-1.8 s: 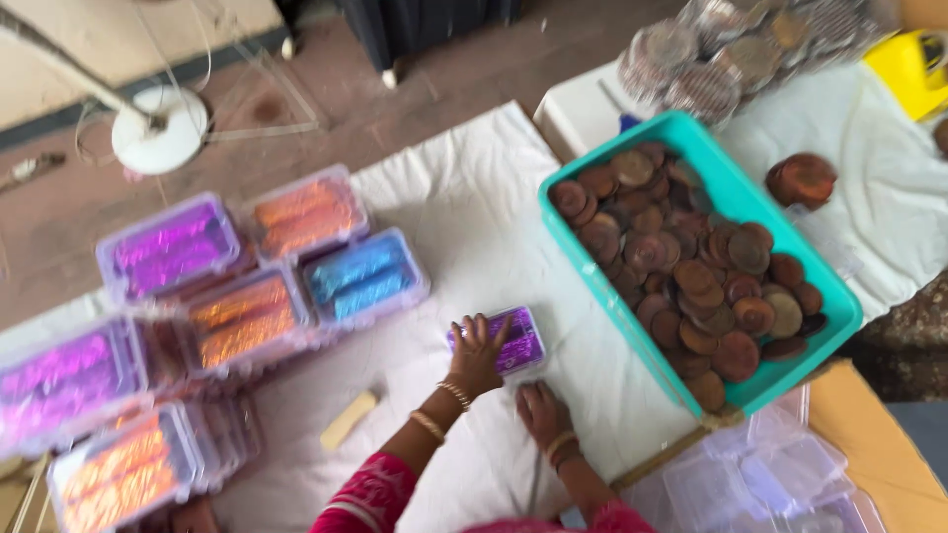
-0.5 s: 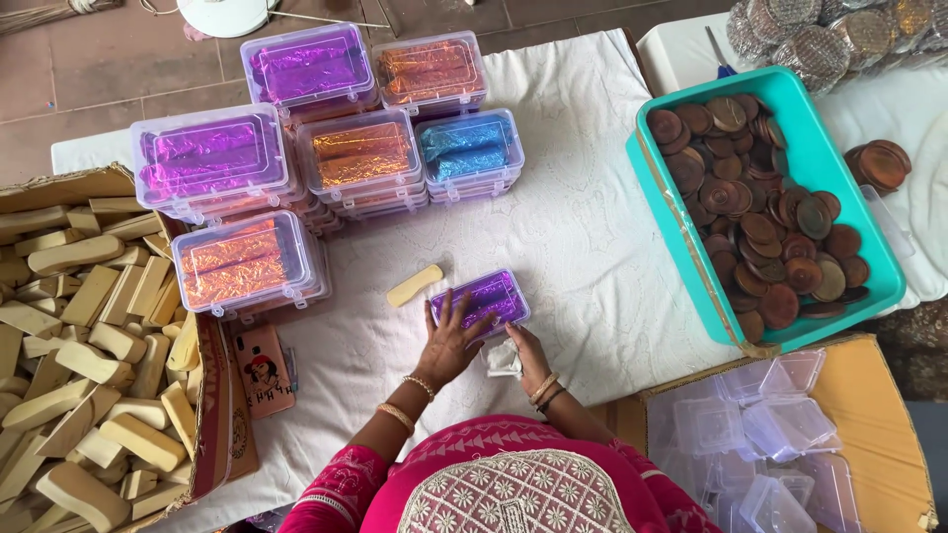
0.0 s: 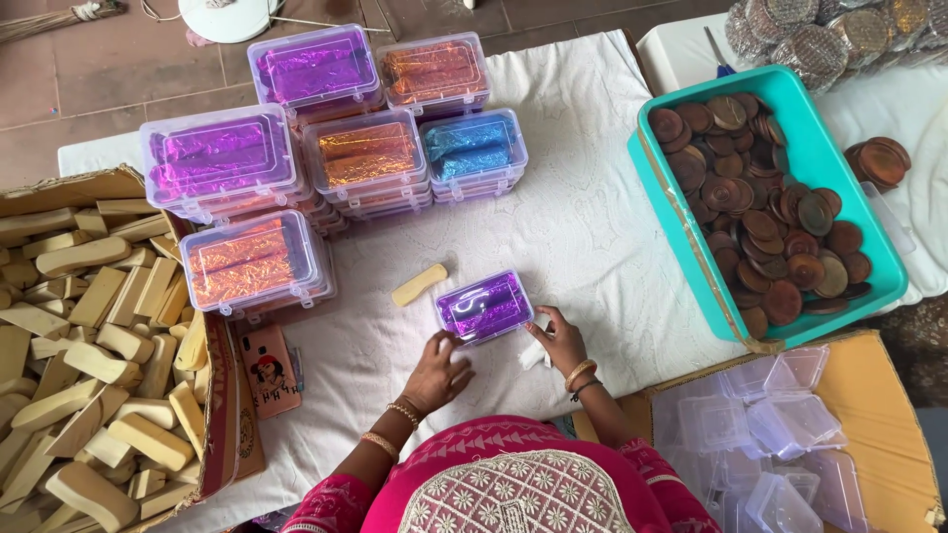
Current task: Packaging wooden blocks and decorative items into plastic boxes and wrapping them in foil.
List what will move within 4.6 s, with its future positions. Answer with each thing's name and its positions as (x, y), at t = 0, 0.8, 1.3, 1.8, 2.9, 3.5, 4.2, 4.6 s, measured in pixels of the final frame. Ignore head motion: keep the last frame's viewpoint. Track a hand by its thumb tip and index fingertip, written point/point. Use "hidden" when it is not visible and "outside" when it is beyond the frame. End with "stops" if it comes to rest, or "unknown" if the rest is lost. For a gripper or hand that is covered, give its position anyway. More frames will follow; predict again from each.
clear plastic box with purple foil packs: (483, 308) (443, 317) (274, 277) (243, 263) stops
pale wooden block: (147, 441) (147, 441) (147, 441) (147, 441) (147, 441) (133, 440) (445, 370) (445, 364)
small white wiping cloth: (535, 354) (493, 357) (352, 324) (362, 310) (535, 313) (519, 351) (461, 367) (463, 354)
left hand: (473, 375)/(471, 363) (425, 370)/(419, 329) (255, 342)/(245, 302) (213, 325)/(210, 284) (258, 396)/(259, 381) (154, 444)/(118, 451) (457, 383)/(453, 361) (462, 364)/(454, 355)
right hand: (524, 326)/(536, 310) (491, 330)/(493, 310) (335, 290)/(342, 266) (350, 274)/(348, 261) (534, 317)/(531, 307) (517, 356)/(516, 341) (457, 347)/(445, 335) (464, 354)/(472, 350)

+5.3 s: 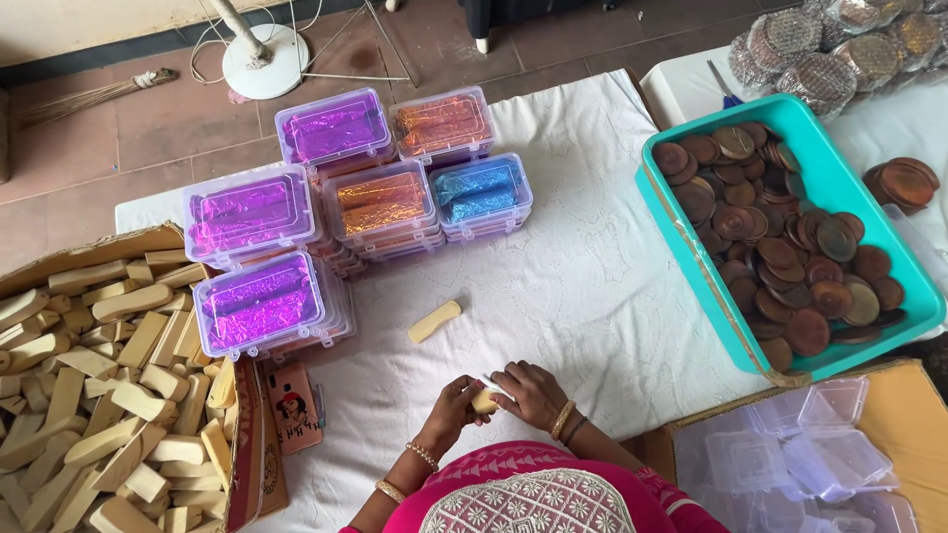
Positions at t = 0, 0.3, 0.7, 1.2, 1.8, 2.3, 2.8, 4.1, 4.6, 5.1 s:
pale wooden block: (434, 321) (434, 321) (434, 321) (447, 327) (482, 380) (468, 364) (462, 334) (474, 340) (473, 342) (488, 329)
pale wooden block: (484, 400) (499, 391) (484, 348) (474, 349) (474, 349) (474, 349) (474, 349) (476, 355) (476, 351) (494, 338)
small white wiping cloth: (495, 386) (528, 378) (534, 368) (542, 342) (507, 375) (486, 358) (552, 343) (510, 356) (506, 348) (463, 344)
left hand: (480, 383)/(486, 392) (481, 387)/(482, 390) (473, 366)/(472, 352) (444, 346)/(430, 328) (481, 391)/(471, 370) (469, 355)/(469, 365) (457, 350)/(445, 337) (469, 375)/(457, 337) (468, 370)/(455, 338) (477, 366)/(462, 347)
right hand: (494, 391)/(500, 376) (518, 368)/(524, 374) (537, 359)/(543, 365) (548, 335)/(546, 339) (497, 371)/(498, 363) (479, 374)/(479, 343) (542, 335)/(550, 336) (499, 360)/(504, 350) (491, 357)/(492, 324) (471, 359)/(467, 334)

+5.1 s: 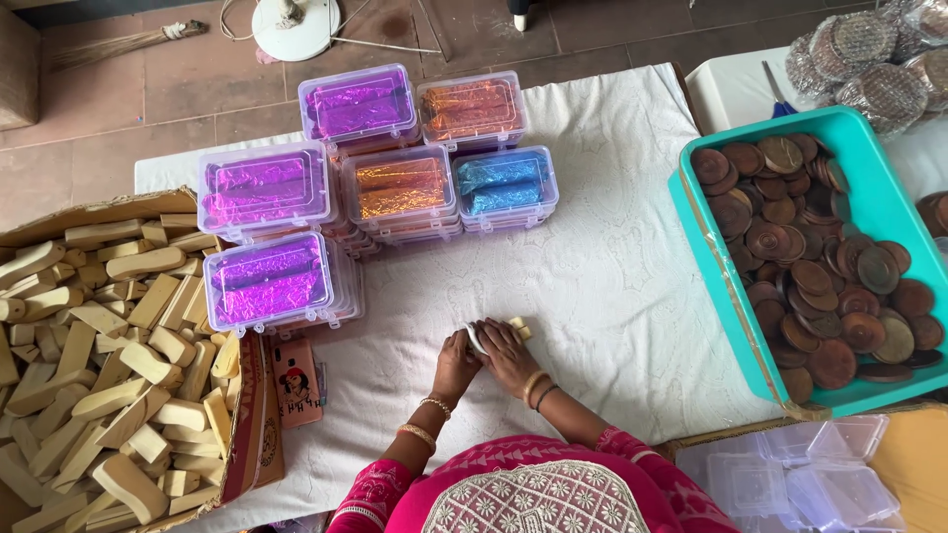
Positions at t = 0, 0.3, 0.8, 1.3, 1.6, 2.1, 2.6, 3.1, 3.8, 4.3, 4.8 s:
pale wooden block: (501, 324) (493, 333) (515, 312) (500, 279) (492, 283) (481, 273) stops
pale wooden block: (507, 335) (498, 344) (529, 319) (508, 290) (499, 293) (488, 284) stops
small white wiping cloth: (474, 336) (510, 320) (521, 346) (565, 342) (600, 358) (590, 357) (590, 361) (575, 381) (574, 360) stops
left hand: (485, 359)/(473, 338) (489, 355)/(479, 333) (517, 343)/(501, 328) (492, 306)/(481, 284) (484, 310)/(475, 286) (478, 334)/(448, 300) (469, 407)/(456, 377) (440, 448)/(434, 418) outside/(313, 521) outside (292, 501)/(289, 511)
right hand: (480, 353)/(479, 326) (515, 332)/(512, 312) (542, 325)/(518, 320) (564, 349)/(560, 341) (595, 361)/(594, 359) (589, 364)/(593, 358) (589, 368)/(592, 361) (575, 396)/(581, 375) (573, 375)/(580, 359) stops

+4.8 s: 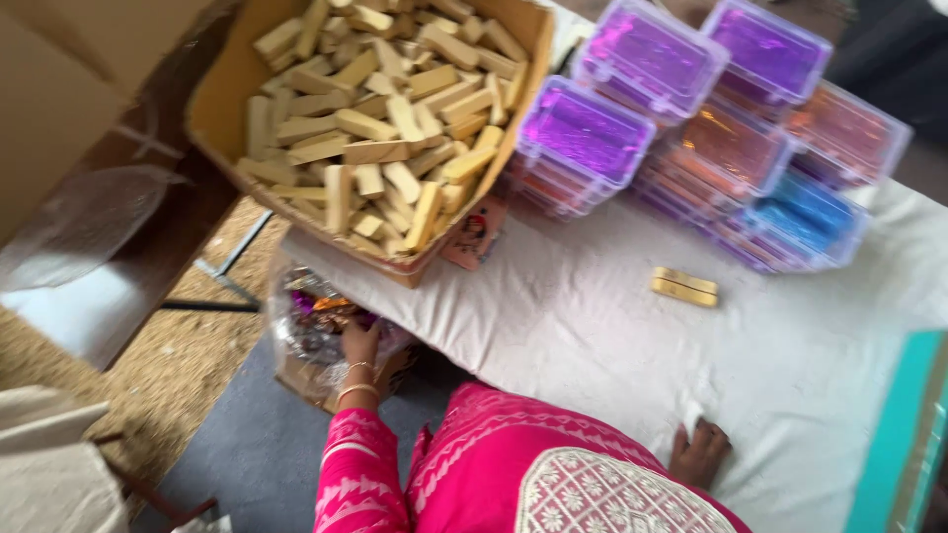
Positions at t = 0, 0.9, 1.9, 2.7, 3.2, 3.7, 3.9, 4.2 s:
small white wiping cloth: (692, 417) (691, 415) (685, 412) (684, 401) stops
left hand: (376, 317)/(365, 321) (329, 331)/(317, 320) (354, 305)/(360, 305) (340, 329)/(320, 320) (385, 327)/(383, 321) (359, 326)/(329, 312) (352, 329)/(338, 318) (337, 321)/(330, 313)

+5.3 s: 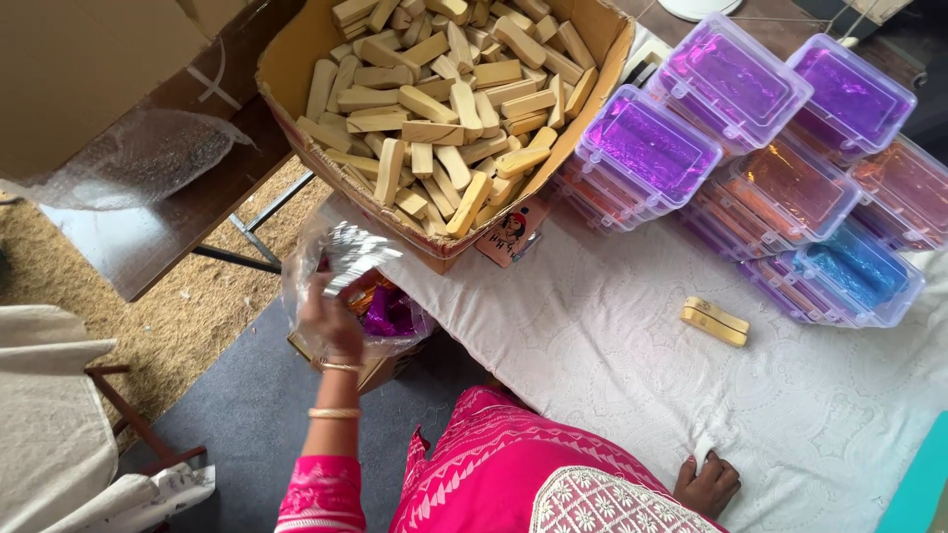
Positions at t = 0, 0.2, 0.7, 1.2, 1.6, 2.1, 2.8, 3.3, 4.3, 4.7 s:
small white wiping cloth: (704, 446) (704, 445) (690, 413) (626, 399) (625, 407) (635, 403) hidden hidden hidden hidden
silver and brown foil sheet: (353, 255) (473, 303) (628, 347) (615, 348) (612, 356) (616, 355) (609, 359) (625, 372) (609, 367) (619, 366)
thin translucent paper piece: hidden hidden hidden hidden hidden hidden (605, 350) (650, 388) (550, 247) (550, 247)
left hand: (330, 291)/(336, 271) (477, 349)/(477, 332) (600, 416)/(620, 395) (389, 322)/(371, 301) (410, 302)/(404, 284) (387, 305)/(378, 282) (586, 371)/(593, 345) (626, 397)/(645, 356) (598, 394)/(621, 358) (603, 397)/(634, 364)
right hand: (693, 457)/(712, 454) (692, 460)/(711, 455) (686, 419)/(701, 410) (622, 412)/(635, 394) (617, 422)/(634, 404) (633, 417)/(645, 398) (609, 388)/(610, 373) (632, 399)/(631, 391) (631, 411)/(642, 387) (694, 361)/(719, 323)

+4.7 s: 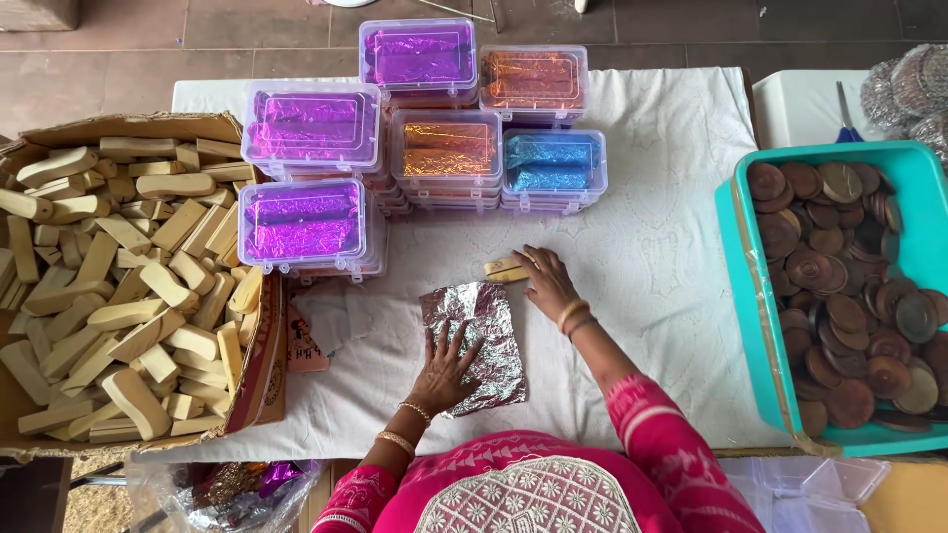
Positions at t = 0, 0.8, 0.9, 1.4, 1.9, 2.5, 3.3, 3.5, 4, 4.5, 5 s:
pale wooden block: (507, 265) (550, 273) (559, 274) (498, 299) (479, 309) (485, 307) (495, 315) (494, 317) hidden hidden hidden
pale wooden block: (510, 275) (544, 281) (551, 283) (497, 309) (479, 320) (485, 319) (495, 327) (493, 327) (484, 328) hidden hidden
silver and brown foil sheet: (474, 346) (482, 330) (490, 323) (475, 317) (481, 317) (481, 323) (490, 329) (488, 321) (490, 340) stops
left hand: (481, 382)/(483, 335) (489, 365)/(493, 321) (495, 360)/(501, 316) (496, 360)/(493, 330) (485, 370)/(505, 354) (466, 330)/(468, 297) (477, 338)/(481, 310) (474, 334)/(479, 305) (474, 336)/(467, 311) (478, 337)/(478, 302) (475, 352)/(473, 337)
right hand: (526, 292)/(514, 252) (548, 299)/(559, 269) (554, 298)/(568, 269) (506, 323)/(504, 292) (492, 329)/(482, 297) (512, 328)/(526, 286) (519, 292)/(527, 264) (506, 291)/(509, 261) (514, 333)/(506, 323) (515, 338)/(505, 329) (516, 336)/(509, 332)

